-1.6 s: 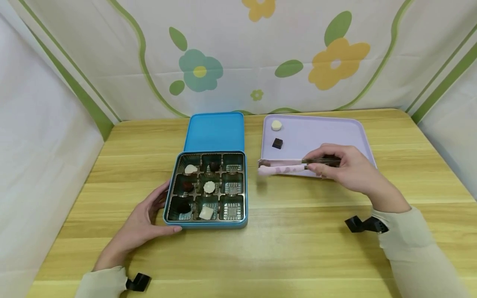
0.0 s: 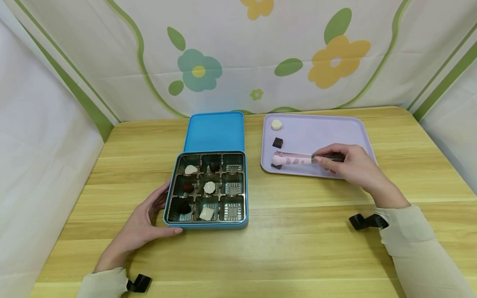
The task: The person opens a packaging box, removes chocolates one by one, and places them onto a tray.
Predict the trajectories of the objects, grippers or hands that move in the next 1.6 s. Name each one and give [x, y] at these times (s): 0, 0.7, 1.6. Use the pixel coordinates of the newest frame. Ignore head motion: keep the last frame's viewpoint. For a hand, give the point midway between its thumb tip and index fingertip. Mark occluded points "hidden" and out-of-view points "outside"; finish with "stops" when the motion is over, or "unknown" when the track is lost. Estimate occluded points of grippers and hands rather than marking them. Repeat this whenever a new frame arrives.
pink tongs: [306, 159] [303, 152] [238, 157]
right hand: [317, 157] [314, 152] [245, 156]

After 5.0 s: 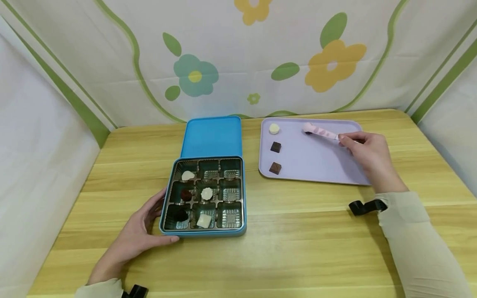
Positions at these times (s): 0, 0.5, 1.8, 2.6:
pink tongs: [333, 136] [338, 131] [302, 140] [237, 179]
right hand: [340, 136] [347, 131] [309, 142] [243, 179]

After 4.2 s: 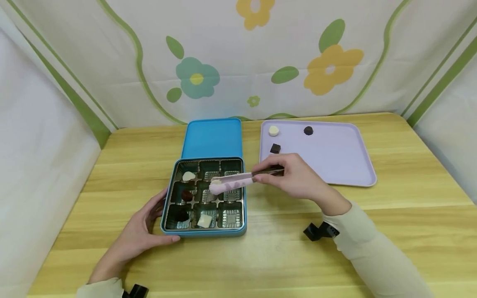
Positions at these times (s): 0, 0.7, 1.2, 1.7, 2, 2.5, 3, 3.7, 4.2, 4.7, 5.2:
pink tongs: [246, 178] [292, 174] [322, 165] [336, 156] [338, 153] [339, 149] [334, 150] [338, 149] [334, 151] [339, 149] [343, 146]
white swirled round chocolate: [215, 183] [259, 170] [289, 157] [306, 146] [305, 144] [305, 143] [306, 142] [309, 143] stops
right hand: [254, 178] [300, 173] [332, 165] [345, 156] [349, 155] [349, 152] [345, 152] [350, 151] [343, 155] [350, 150] [356, 148]

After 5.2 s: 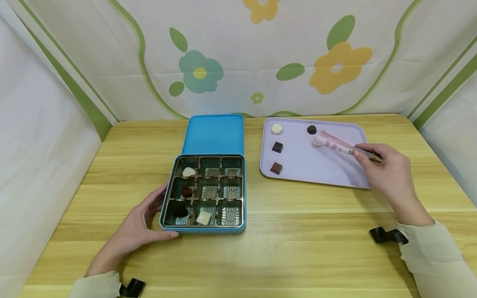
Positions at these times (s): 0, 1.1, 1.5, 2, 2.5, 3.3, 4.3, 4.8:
pink tongs: [347, 147] [343, 152] [342, 151] [340, 154] [337, 152] [243, 194] [220, 203] [235, 191]
white swirled round chocolate: [316, 143] [314, 144] [313, 143] [313, 148] [311, 152] stops
right hand: [360, 150] [355, 154] [353, 154] [352, 157] [345, 156] [253, 195] [219, 207] [242, 190]

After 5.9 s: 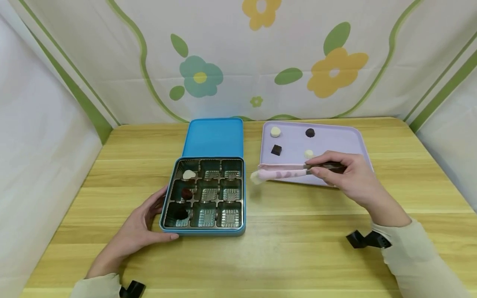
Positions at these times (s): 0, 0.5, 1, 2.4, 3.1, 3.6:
pink tongs: [300, 171] [338, 168] [356, 170] [340, 160] [270, 161] [230, 162]
white square chocolate: [256, 177] [293, 171] [313, 173] stops
right hand: [312, 168] [350, 167] [367, 169] [353, 161] [279, 161] [236, 161]

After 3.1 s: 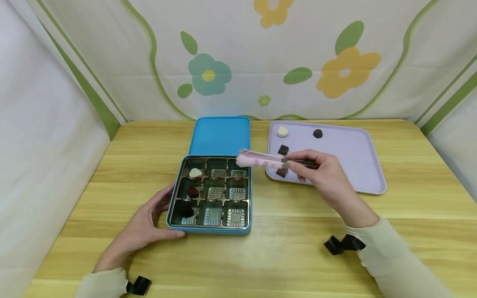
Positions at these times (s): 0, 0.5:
pink tongs: [277, 161] [237, 161]
right hand: [287, 162] [244, 160]

